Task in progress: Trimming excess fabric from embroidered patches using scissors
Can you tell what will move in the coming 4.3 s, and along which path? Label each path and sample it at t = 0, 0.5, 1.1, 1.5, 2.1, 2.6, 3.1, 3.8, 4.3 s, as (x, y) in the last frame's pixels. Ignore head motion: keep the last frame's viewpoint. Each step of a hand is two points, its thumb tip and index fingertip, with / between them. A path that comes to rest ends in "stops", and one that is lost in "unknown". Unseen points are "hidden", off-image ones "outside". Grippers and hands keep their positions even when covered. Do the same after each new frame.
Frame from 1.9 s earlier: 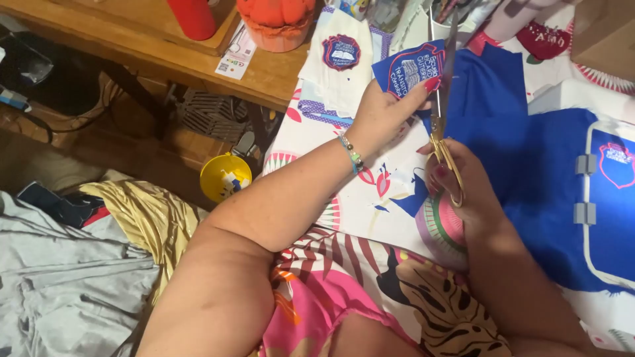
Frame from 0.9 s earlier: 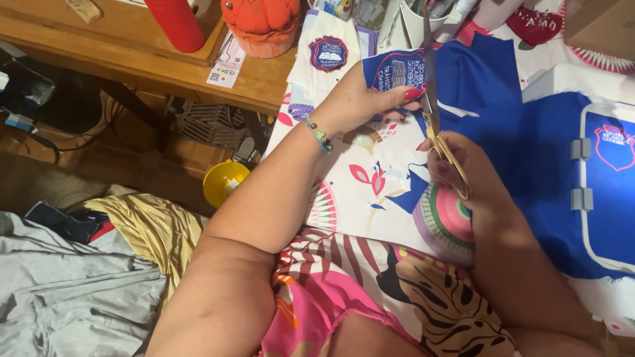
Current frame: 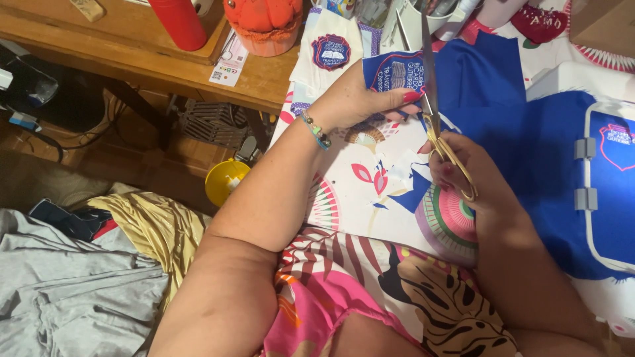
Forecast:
gold-handled scissors: (431, 111) (427, 119) (425, 120) (426, 126) (422, 121) (433, 112) (423, 115) stops
blue embroidered shield patch: (398, 74) (397, 69) (397, 75) (396, 76) (394, 77) (403, 67) (393, 86) (401, 87) (403, 92)
left hand: (415, 95)/(420, 85) (408, 91)/(408, 86) (402, 105)/(402, 112) (402, 107)/(396, 115) (402, 105)/(405, 107) (399, 73)/(391, 44) (408, 93)/(393, 80) (412, 90)/(411, 85) (416, 91)/(406, 91)
right hand: (440, 164)/(424, 152) (429, 170)/(428, 159) (433, 167)/(428, 157) (431, 174)/(431, 160) (431, 167)/(424, 159) (438, 156)/(429, 153) (437, 163)/(421, 151) (435, 156)/(418, 153) (431, 157)/(416, 154)

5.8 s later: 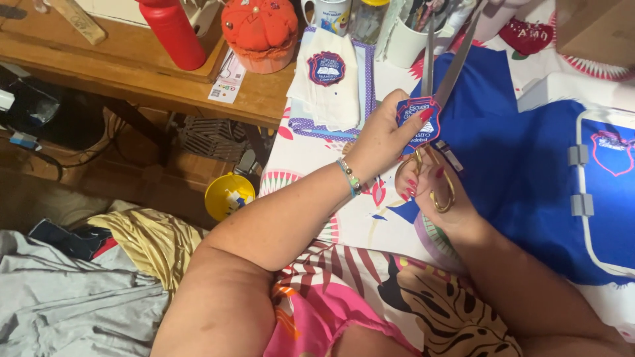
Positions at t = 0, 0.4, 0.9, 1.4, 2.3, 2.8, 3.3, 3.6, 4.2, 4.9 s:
gold-handled scissors: (429, 124) (435, 119) (434, 117) (421, 124) (423, 126) (425, 130) (434, 152) (434, 160) stops
blue embroidered shield patch: (418, 121) (424, 125) (420, 120) (401, 110) (398, 116) (395, 119) (399, 134) (400, 140) stops
left hand: (416, 111)/(411, 116) (416, 108)/(417, 120) (414, 103)/(416, 110) (405, 92)/(408, 92) (401, 98)/(399, 106) (409, 101)/(396, 113) (414, 126)/(413, 127) (418, 134)/(419, 137) (416, 136)/(413, 140) (416, 135)/(411, 139)
right hand: (439, 160)/(417, 167) (444, 161)/(421, 175) (437, 162)/(413, 160) (423, 173)/(411, 158) (420, 172)/(417, 158) (427, 177)/(425, 168) (434, 203)/(434, 192) (436, 211)/(436, 200) stops

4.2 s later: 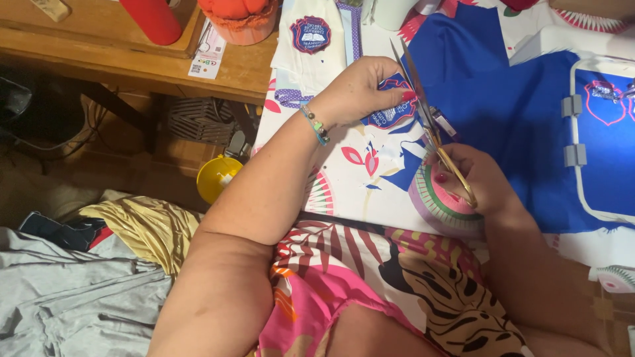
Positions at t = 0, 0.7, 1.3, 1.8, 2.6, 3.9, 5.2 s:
gold-handled scissors: (428, 124) (427, 123) (463, 92) (504, 60) (482, 67) (419, 83) (411, 88)
blue embroidered shield patch: (391, 103) (391, 102) (397, 119) (417, 98) (404, 40) (395, 40) (391, 37)
left hand: (410, 96)/(407, 100) (410, 95)/(405, 100) (418, 124)/(416, 117) (424, 94)/(412, 68) (412, 54)/(413, 45) (397, 55)/(402, 45) (397, 58)/(380, 65)
right hand: (432, 176)/(430, 166) (430, 176)/(428, 165) (450, 131)/(440, 123) (440, 96)/(455, 91) (436, 102)/(443, 94) (415, 132)/(403, 138) (412, 140)/(406, 131)

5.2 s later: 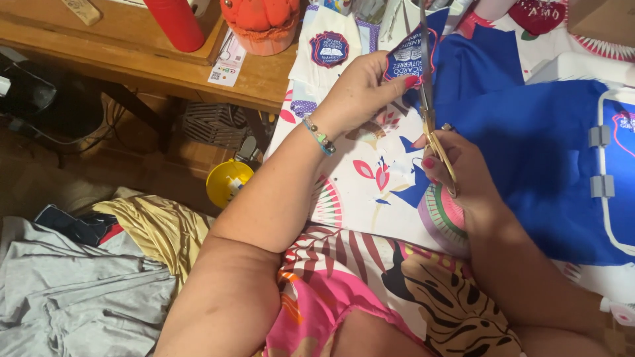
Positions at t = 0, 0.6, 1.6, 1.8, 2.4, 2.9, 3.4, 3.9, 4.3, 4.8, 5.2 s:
blue embroidered shield patch: (410, 60) (410, 65) (411, 66) (411, 65) (408, 75) (403, 80) (414, 88) (418, 94) (420, 93) (418, 103) (432, 111)
left hand: (415, 80)/(397, 85) (410, 85)/(400, 89) (416, 89)/(412, 91) (415, 86)/(410, 91) (414, 85)/(393, 73) (415, 93)/(410, 79) (423, 89)/(424, 82) (428, 93)/(421, 86) (409, 79)/(421, 67) (424, 80)/(422, 83) (432, 94)/(431, 87)
right hand: (425, 161)/(419, 150) (430, 162)/(415, 151) (431, 162)/(416, 153) (433, 160)/(416, 155) (437, 164)/(413, 151) (439, 158)/(415, 151) (440, 155)/(413, 144) (443, 147)/(410, 138) (442, 152)/(434, 167) (445, 161)/(409, 136) (445, 159)/(413, 132)

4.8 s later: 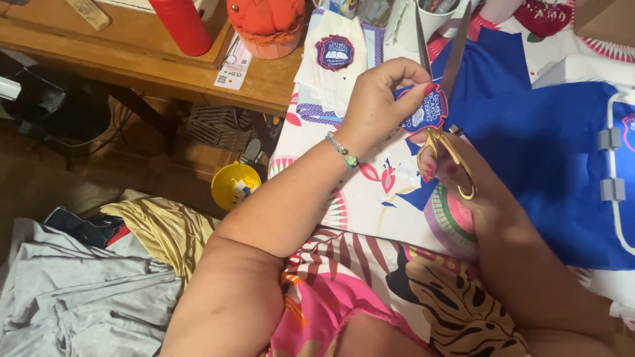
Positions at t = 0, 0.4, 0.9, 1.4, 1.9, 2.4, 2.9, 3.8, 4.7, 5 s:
blue embroidered shield patch: (423, 107) (437, 114) (435, 111) (432, 100) (419, 99) (419, 101) (416, 103) (402, 106) (395, 105) (394, 105)
left hand: (429, 85)/(427, 87) (437, 98)/(436, 91) (431, 95)/(431, 87) (434, 97)/(431, 87) (426, 84)/(416, 92) (428, 87)/(418, 96) (426, 90)/(423, 90) (416, 95)/(415, 93) (412, 94)/(409, 94) (410, 94)/(408, 95)
right hand: (450, 164)/(414, 140) (450, 163)/(418, 136) (445, 160)/(417, 143) (446, 159)/(426, 147) (439, 167)/(419, 146) (445, 167)/(420, 144) (447, 164)/(424, 148) (439, 169)/(429, 155) (434, 170)/(430, 160) (434, 171)/(431, 162)

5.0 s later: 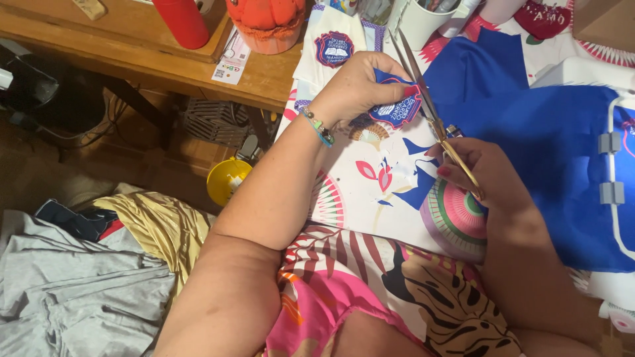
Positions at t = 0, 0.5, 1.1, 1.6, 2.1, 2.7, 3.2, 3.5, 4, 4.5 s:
gold-handled scissors: (435, 119) (436, 120) (476, 99) (499, 99) (500, 100) (457, 114) (434, 114) stops
blue embroidered shield patch: (397, 101) (398, 101) (422, 146) (437, 126) (442, 128) (420, 55) (415, 58) (418, 61) stops
left hand: (413, 90)/(411, 91) (416, 90)/(409, 88) (438, 147)/(431, 125) (436, 145)/(437, 140) (443, 149)/(441, 144) (421, 69)/(419, 63) (420, 72)/(422, 67) (422, 76)/(423, 72) (421, 74)/(421, 69) (422, 79)/(422, 75)
right hand: (435, 169)/(432, 159) (436, 168)/(434, 160) (442, 146)/(447, 128) (445, 138)/(462, 125) (445, 133)/(470, 118) (447, 157)/(437, 135) (431, 158)/(422, 143) (432, 156)/(423, 144) (434, 160)/(424, 149) (433, 161)/(422, 146)

